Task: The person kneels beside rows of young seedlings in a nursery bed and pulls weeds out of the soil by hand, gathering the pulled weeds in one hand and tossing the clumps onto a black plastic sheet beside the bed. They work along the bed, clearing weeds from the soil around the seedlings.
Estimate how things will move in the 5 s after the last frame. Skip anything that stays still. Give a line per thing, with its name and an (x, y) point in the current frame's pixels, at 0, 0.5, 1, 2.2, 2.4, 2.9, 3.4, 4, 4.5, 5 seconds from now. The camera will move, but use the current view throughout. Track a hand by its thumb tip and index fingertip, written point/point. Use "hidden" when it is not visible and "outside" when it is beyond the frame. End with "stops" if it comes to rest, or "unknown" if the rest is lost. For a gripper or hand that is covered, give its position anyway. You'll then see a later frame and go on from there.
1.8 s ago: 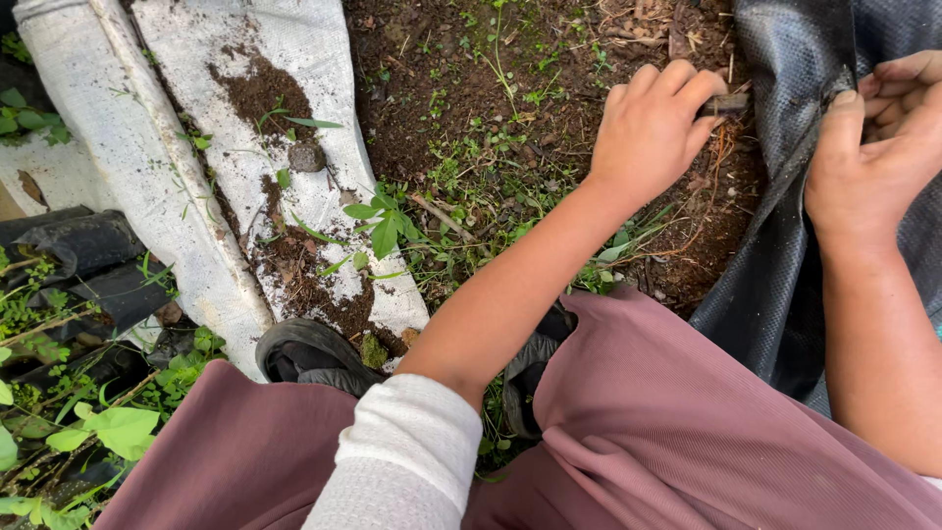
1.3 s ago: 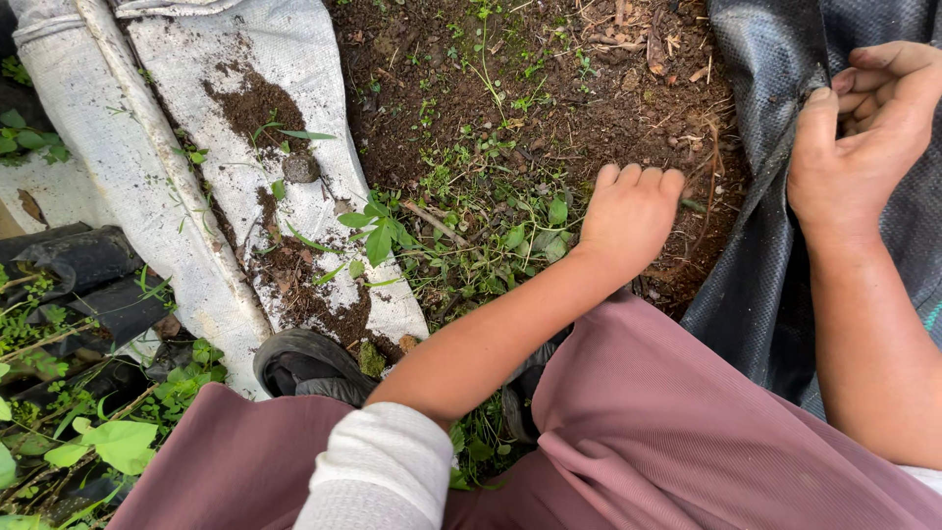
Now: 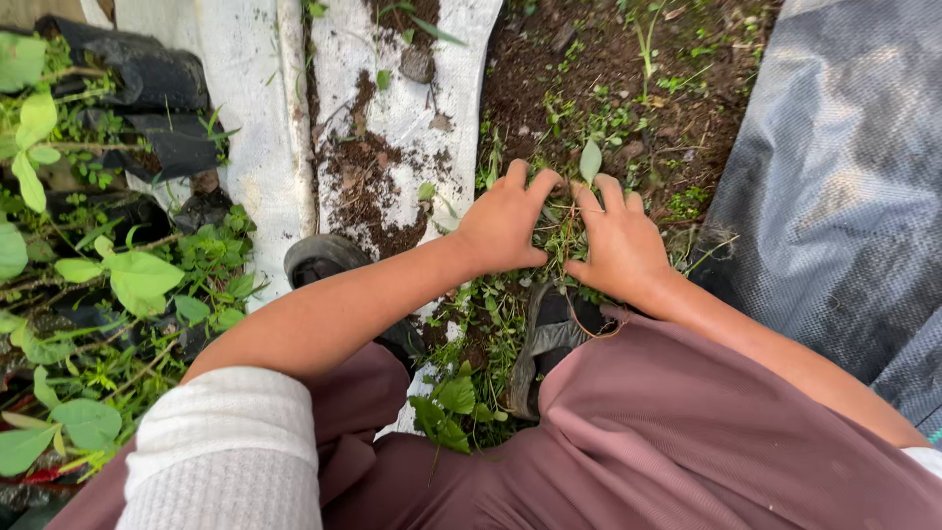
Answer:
large bundle of weeds and twigs: (567, 228) (605, 228) (616, 241) (606, 206) (606, 206) (606, 206) (628, 239) (647, 174) (592, 216) (671, 151)
dark oval mossy stone: hidden hidden hidden (701, 48) (604, 24) hidden hidden hidden hidden hidden
left hand: (540, 258)/(558, 178) (591, 150)/(583, 145) (565, 230)/(572, 181) (607, 107)/(601, 84) (571, 29)/(582, 44) outside (598, 268)/(603, 201) (622, 222)/(611, 148) (552, 237)/(562, 181) (631, 174)/(630, 118)
right hand: (573, 269)/(579, 184) (617, 227)/(607, 194) (657, 177)/(673, 148) (744, 50)/(720, 18) (668, 41)/(636, 11) (722, 101)/(733, 59) (647, 237)/(646, 190) (687, 173)/(687, 132) (594, 236)/(588, 180) (700, 146)/(709, 109)

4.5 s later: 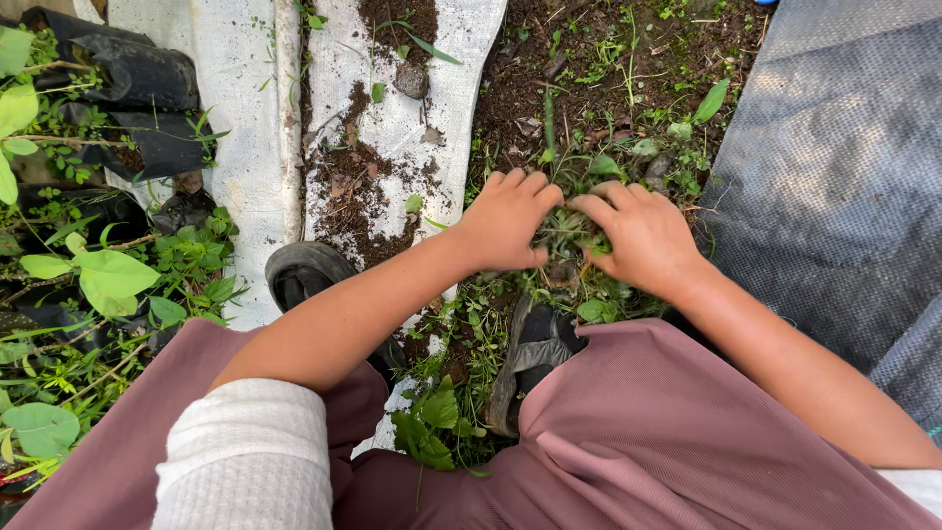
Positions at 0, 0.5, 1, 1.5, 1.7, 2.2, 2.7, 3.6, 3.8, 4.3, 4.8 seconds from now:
large bundle of weeds and twigs: (577, 236) (655, 178) (603, 159) (592, 197) (613, 173) (606, 204) (674, 174) outside outside outside outside
left hand: (537, 254)/(549, 200) (616, 198)/(617, 144) (527, 165)/(536, 120) (530, 198)/(537, 132) (559, 181)/(551, 89) (563, 219)/(598, 160) (655, 172)/(665, 91) outside outside outside outside
right hand: (578, 255)/(574, 200) (682, 175)/(691, 140) (560, 284)/(552, 223) (623, 246)/(626, 186) (656, 206)/(662, 122) (602, 263)/(618, 186) (654, 196)/(692, 136) outside outside outside outside

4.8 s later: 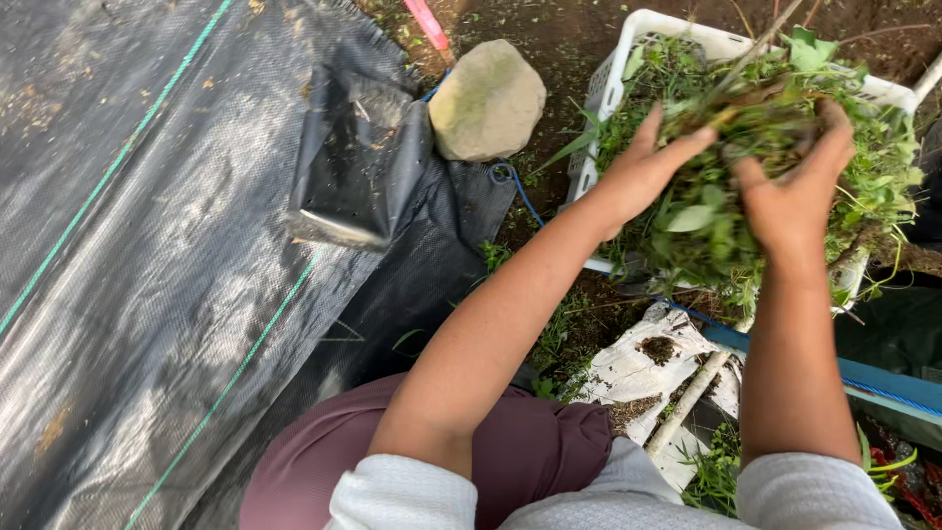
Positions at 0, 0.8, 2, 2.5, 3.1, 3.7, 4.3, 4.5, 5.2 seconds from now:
large bundle of weeds and twigs: (736, 169) (681, 166) hidden hidden hidden hidden hidden hidden hidden
left hand: (705, 138)/(650, 105) (461, 148)/(459, 162) (345, 516)/outside outside/(358, 528) outside outside (394, 526)/(395, 529) outside outside
right hand: (740, 163)/(806, 108) (656, 135)/(673, 76) (326, 518)/outside outside/(285, 529) outside (382, 521)/outside outside outside (423, 521)/(420, 520)

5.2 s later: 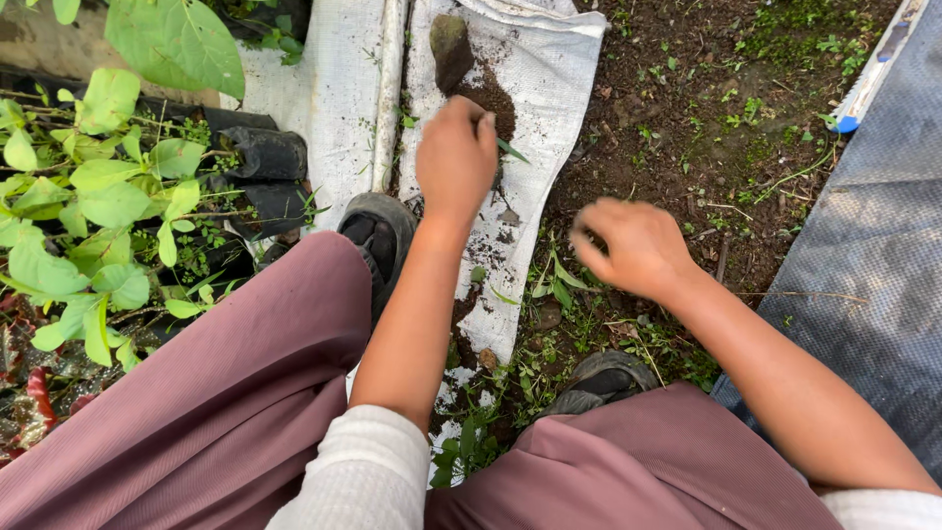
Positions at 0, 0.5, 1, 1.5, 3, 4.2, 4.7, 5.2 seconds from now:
black woven plastic sheet: (868, 280) (868, 280) (868, 280) (868, 280) outside outside (839, 280) (846, 209)
left hand: (491, 114)/(480, 121) (517, 180)/(514, 179) (465, 137)/(473, 105) (577, 40)/(547, 5) outside (935, 223)/outside (809, 233)/(835, 238) (753, 150)/(777, 169)
right hand: (582, 240)/(584, 231) (542, 156)/(549, 151) (609, 268)/(612, 262) outside outside outside (690, 268)/(704, 275) (635, 378)/(631, 381)

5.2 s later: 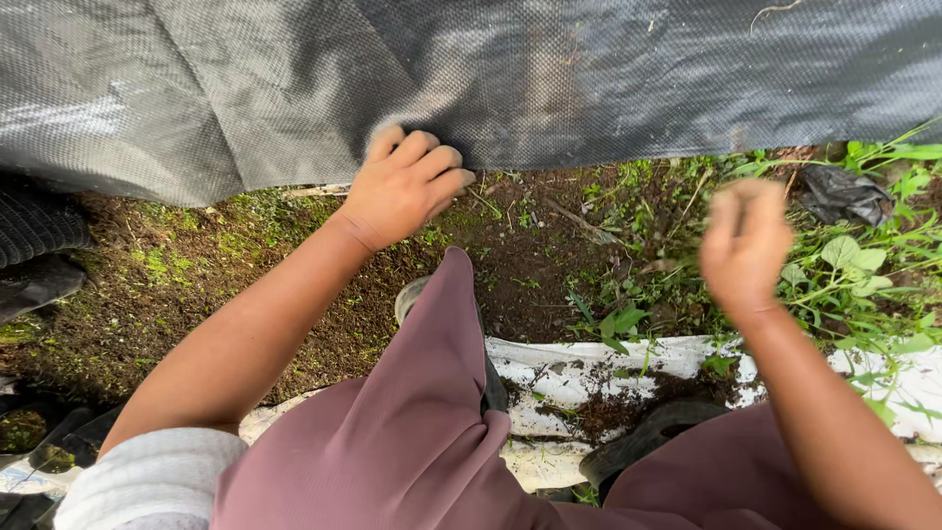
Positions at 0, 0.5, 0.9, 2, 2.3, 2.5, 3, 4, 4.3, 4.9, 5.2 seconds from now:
black woven plastic sheet: (486, 81) outside stops
white and blue utility knife: (316, 191) (316, 191) (390, 187) outside outside outside outside outside hidden hidden hidden
handful of leafy green weeds: hidden hidden hidden (875, 369) (875, 369) (875, 369) (875, 369) (875, 369) (875, 369) (838, 285) (799, 239)
crumpled black plastic scrap: (845, 194) (845, 194) (845, 194) (845, 194) (845, 194) (839, 192) (827, 187) (857, 291) stops
left hand: (457, 198)/(466, 176) (552, 182)/(577, 168) (403, 201)/(404, 171) outside unknown
right hand: (726, 189)/(732, 190) (562, 218)/(557, 196) (482, 191)/(480, 172) (895, 286)/(904, 270) (912, 207)/outside (897, 148)/outside (904, 158)/(913, 156) (902, 355)/(941, 337) (940, 443)/outside (801, 345)/(827, 331) (739, 330)/(786, 306)

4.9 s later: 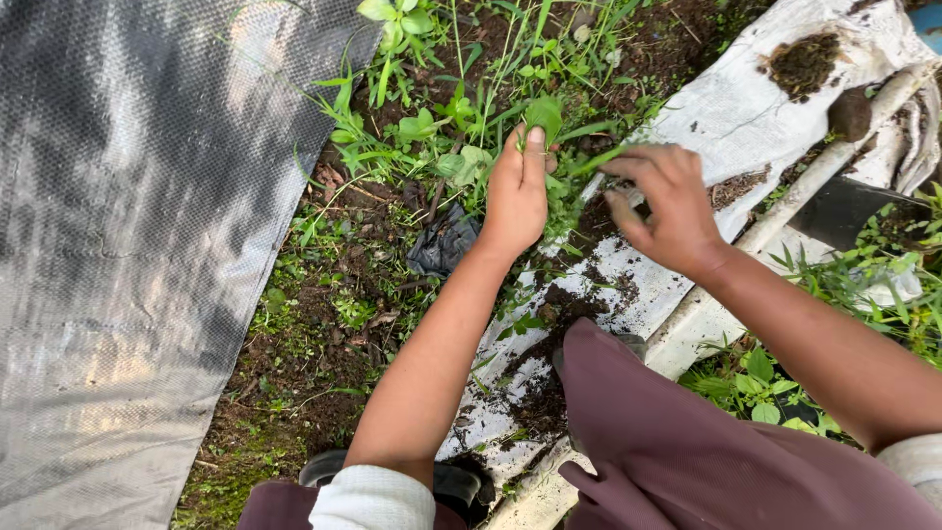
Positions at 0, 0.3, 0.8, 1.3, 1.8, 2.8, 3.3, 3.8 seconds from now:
small brown stone: hidden hidden (635, 156) (865, 64) hidden hidden hidden hidden
handful of leafy green weeds: (548, 147) (494, 141) (307, 152) (433, 163) (472, 147) (423, 175) (184, 188) (303, 183)
crumpled black plastic scrap: (445, 243) (445, 243) (445, 243) (445, 243) (445, 243) (445, 243) (424, 311) (402, 200)
left hand: (536, 136)/(548, 130) (495, 133)/(518, 138) (281, 139)/(307, 135) (459, 175)/(425, 147) (482, 185)/(460, 140) (425, 190)/(423, 169) (182, 192)/(203, 159) (327, 195)/(337, 175)
right hand: (611, 197)/(609, 168) (557, 240)/(560, 186) (636, 179)/(652, 139) (694, 113)/(712, 69) (606, 173)/(598, 123) (523, 206)/(502, 174) (485, 287)/(440, 278) (449, 193)/(429, 149)

